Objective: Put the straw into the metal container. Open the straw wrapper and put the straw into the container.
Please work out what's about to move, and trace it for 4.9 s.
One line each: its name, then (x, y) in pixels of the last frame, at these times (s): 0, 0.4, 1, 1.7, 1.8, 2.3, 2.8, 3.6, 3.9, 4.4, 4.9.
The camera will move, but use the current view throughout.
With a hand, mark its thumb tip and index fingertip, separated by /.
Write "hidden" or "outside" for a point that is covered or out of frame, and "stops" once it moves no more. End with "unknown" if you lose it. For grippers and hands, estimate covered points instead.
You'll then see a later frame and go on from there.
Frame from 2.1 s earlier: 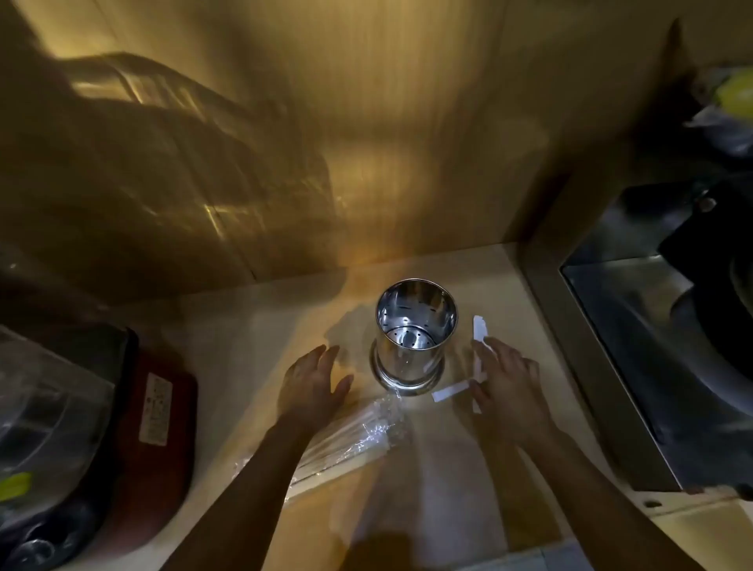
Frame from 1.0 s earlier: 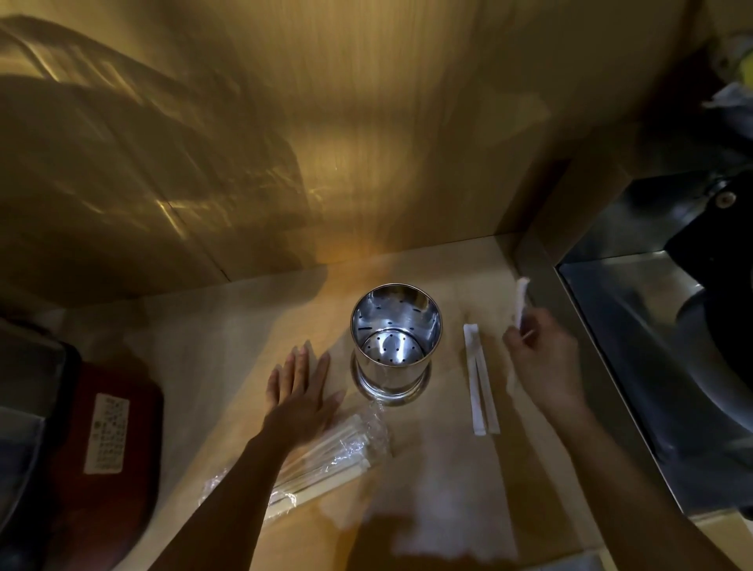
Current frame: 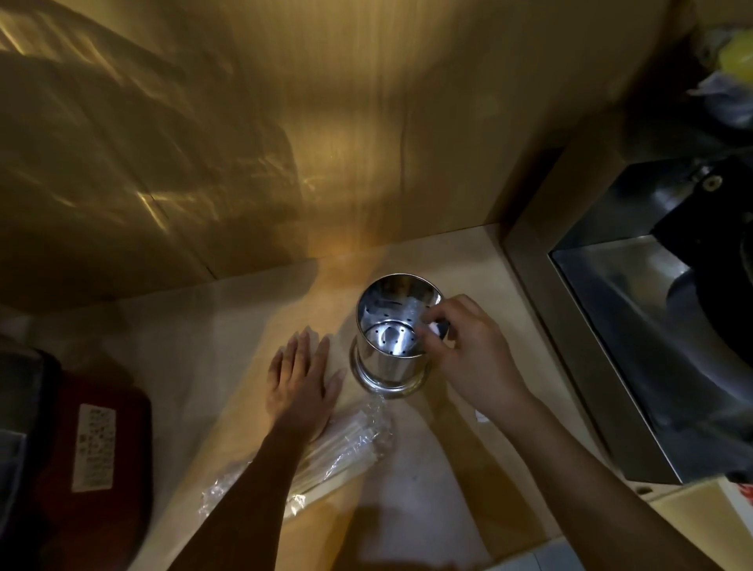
single paper-wrapped straw: (433, 330) (427, 344) stops
pair of paper-wrapped straws: (481, 416) (481, 416) (481, 361) (415, 288) (407, 292) (369, 300) (370, 319) stops
clear plastic wrapper bag: (318, 457) (318, 457) (318, 457) (318, 457) (318, 457) (318, 457) (307, 467) (300, 476) (297, 475) (302, 474) (301, 460)
bundle of white wrapped straws: (332, 460) (332, 460) (332, 460) (332, 460) (332, 460) (332, 460) (308, 471) (313, 483) (315, 487) (316, 480) (322, 494)
left hand: (341, 368)/(322, 332) (340, 368)/(323, 334) (337, 368)/(323, 336) (339, 365)/(323, 332) (341, 369)/(323, 332) (311, 394)/(304, 372) (294, 484)/(282, 430) (277, 539)/(302, 510) (279, 546)/(300, 507) (322, 540)/(304, 479) (327, 541)/(300, 485)
right hand: (418, 325)/(422, 327) (486, 332)/(482, 334) (469, 359)/(482, 361) (399, 295)/(404, 301) (394, 303)/(405, 307) (341, 336)/(339, 340) (335, 474)/(300, 436) (311, 448)/(305, 421) (311, 431)/(304, 443) (266, 470)/(289, 435) (314, 434)/(319, 439)

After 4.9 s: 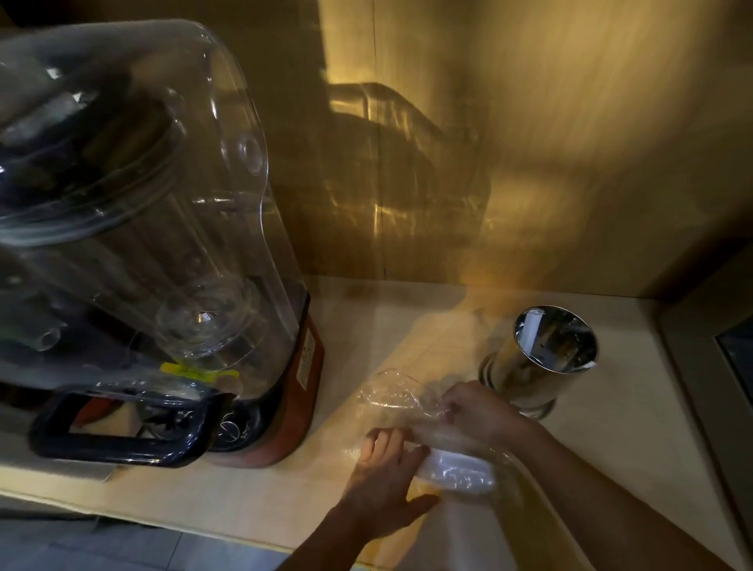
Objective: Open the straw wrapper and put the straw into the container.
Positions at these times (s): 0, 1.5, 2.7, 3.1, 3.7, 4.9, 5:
clear plastic wrapper bag: (426, 433) (407, 371) (427, 380) (427, 368) (467, 366) (433, 339) (429, 333)
bundle of white wrapped straws: (438, 467) (414, 447) (421, 435) (424, 443) (465, 438) (482, 409) (489, 404)
left hand: (441, 499)/(424, 450) (422, 506)/(425, 469) (430, 290)/(427, 293) (455, 293)/(449, 261) (549, 288)/(538, 283) (539, 255)/(530, 243) (535, 242)/(520, 235)
right hand: (445, 414)/(447, 421) (436, 311)/(451, 315) (487, 371)/(466, 308) (529, 330)/(536, 277) (515, 334)/(535, 277) (537, 377)/(541, 383) (554, 383)/(553, 386)

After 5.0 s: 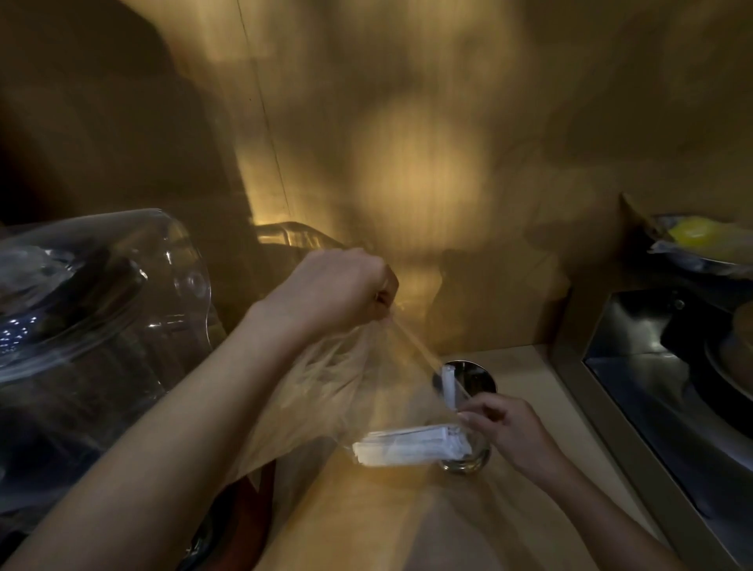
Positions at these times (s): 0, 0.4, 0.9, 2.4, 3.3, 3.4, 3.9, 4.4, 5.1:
clear plastic wrapper bag: (353, 394) (341, 417) (344, 453) (372, 439) (381, 438) (383, 438) (385, 390) (430, 302) (593, 296)
bundle of white wrapped straws: (412, 445) (430, 453) (455, 474) (425, 464) (423, 478) (423, 479) (439, 443) (464, 374) (641, 395)
left hand: (398, 310)/(388, 307) (355, 330)/(344, 327) (308, 365)/(314, 370) (312, 398)/(317, 402) (415, 418)/(407, 383) (435, 415)/(429, 385) (456, 339)/(455, 340) (490, 246)/(485, 247) (627, 216)/(624, 213)
right hand: (459, 416)/(454, 416) (484, 415)/(474, 408) (481, 433)/(472, 431) (486, 393)/(482, 392) (493, 404)/(491, 401) (494, 404)/(491, 400) (509, 401)/(508, 385) (543, 404)/(539, 401) outside

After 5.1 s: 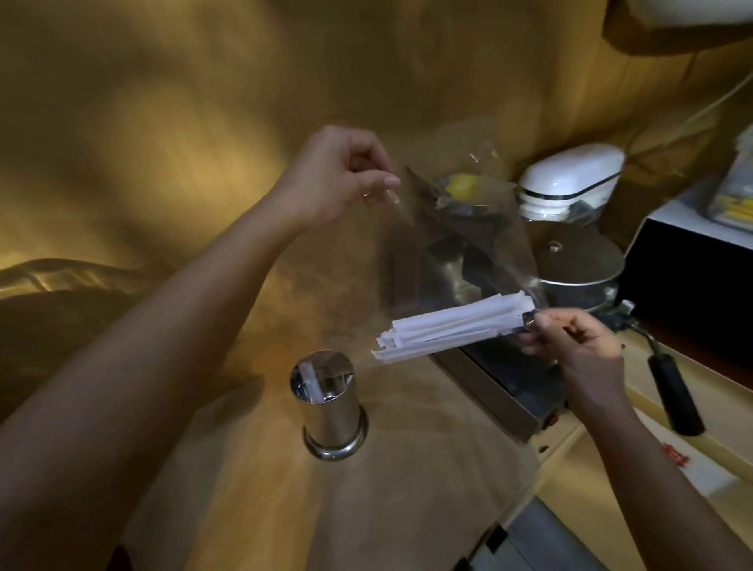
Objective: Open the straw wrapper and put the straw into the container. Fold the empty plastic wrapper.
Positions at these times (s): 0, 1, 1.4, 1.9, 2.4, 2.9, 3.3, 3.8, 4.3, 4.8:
clear plastic wrapper bag: (394, 259) (341, 277) (330, 282) (322, 263) (304, 264) (273, 259) (258, 262) (248, 264) (255, 248) (256, 288)
bundle of white wrapped straws: (454, 327) (370, 351) (359, 358) (348, 358) (327, 368) (320, 377) stops
left hand: (395, 183)/(390, 181) (284, 227)/(278, 228) (277, 232)/(273, 232) (254, 225)/(249, 225) (213, 230)/(209, 230) (161, 240)/(157, 242) (154, 270)/(153, 277) (132, 260)/(133, 264) (145, 265)/(148, 283) (146, 306)/(147, 306)
right hand: (537, 316)/(528, 315) (475, 273)/(467, 273) (471, 273)/(465, 270) (437, 292)/(436, 266) (403, 282)/(397, 269) (366, 261)/(363, 248) (356, 253)/(355, 258) (336, 258)/(332, 259) (348, 228)/(348, 243) (343, 279)/(340, 278)

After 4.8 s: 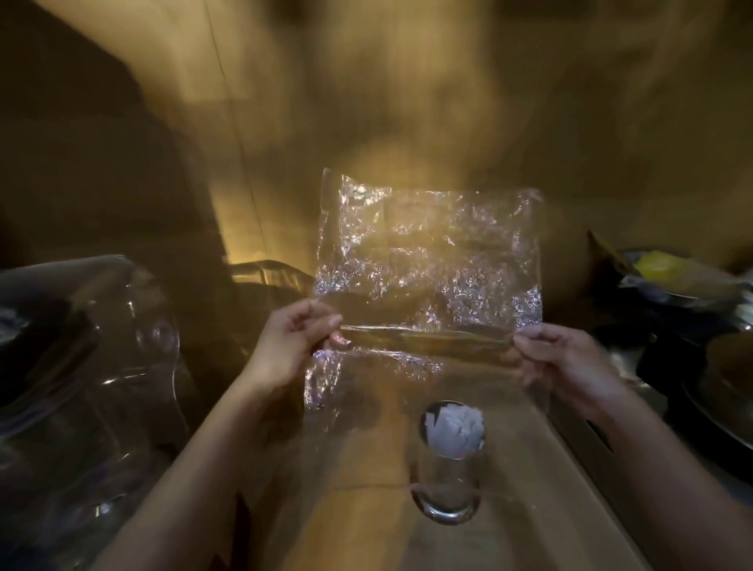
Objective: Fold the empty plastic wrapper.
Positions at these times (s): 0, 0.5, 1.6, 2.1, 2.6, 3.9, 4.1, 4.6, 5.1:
clear plastic wrapper bag: (427, 330) (424, 420) (427, 399) (417, 395) (383, 400) (419, 404) (427, 408) (438, 420) (464, 426)
left hand: (339, 320)/(342, 320) (308, 351)/(329, 359) (352, 383)/(345, 392) (337, 367)/(328, 384) (362, 364)/(354, 380) (375, 401)/(373, 401) (380, 410)/(380, 409) (382, 402)/(386, 407) (386, 402)/(397, 395)
right hand: (512, 344)/(507, 341) (523, 366)/(524, 369) (505, 383)/(499, 368) (490, 389)/(493, 389) (463, 384)/(459, 344) (476, 394)/(475, 382) (483, 397)/(485, 388) (501, 416)/(501, 415) (538, 426)/(528, 415)

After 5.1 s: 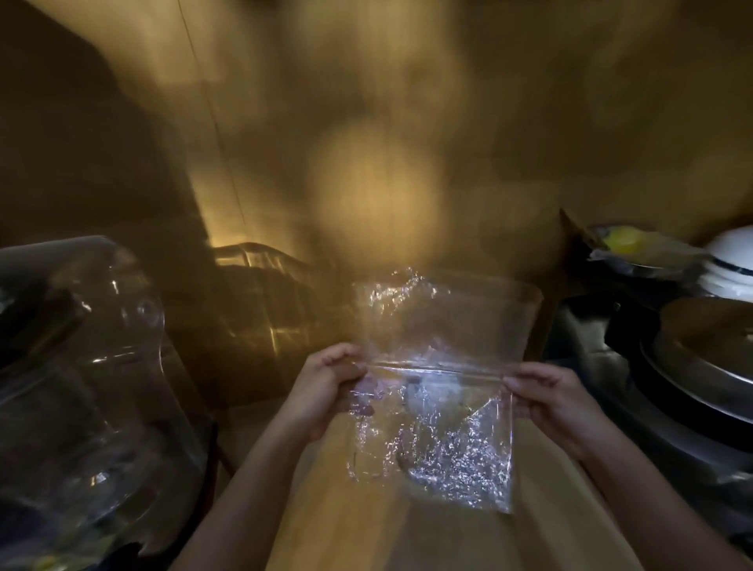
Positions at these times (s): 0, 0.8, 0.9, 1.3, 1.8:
clear plastic wrapper bag: (438, 389) (436, 468) (413, 475) (365, 464) (344, 490)
left hand: (366, 370)/(374, 362) (417, 478)/(421, 443) (411, 478)/(412, 459) (358, 464)/(355, 455) (318, 508)/(301, 487)
right hand: (505, 386)/(496, 377) (437, 412)/(413, 371) (423, 414)/(400, 368) (396, 432)/(402, 391) (382, 483)/(371, 467)

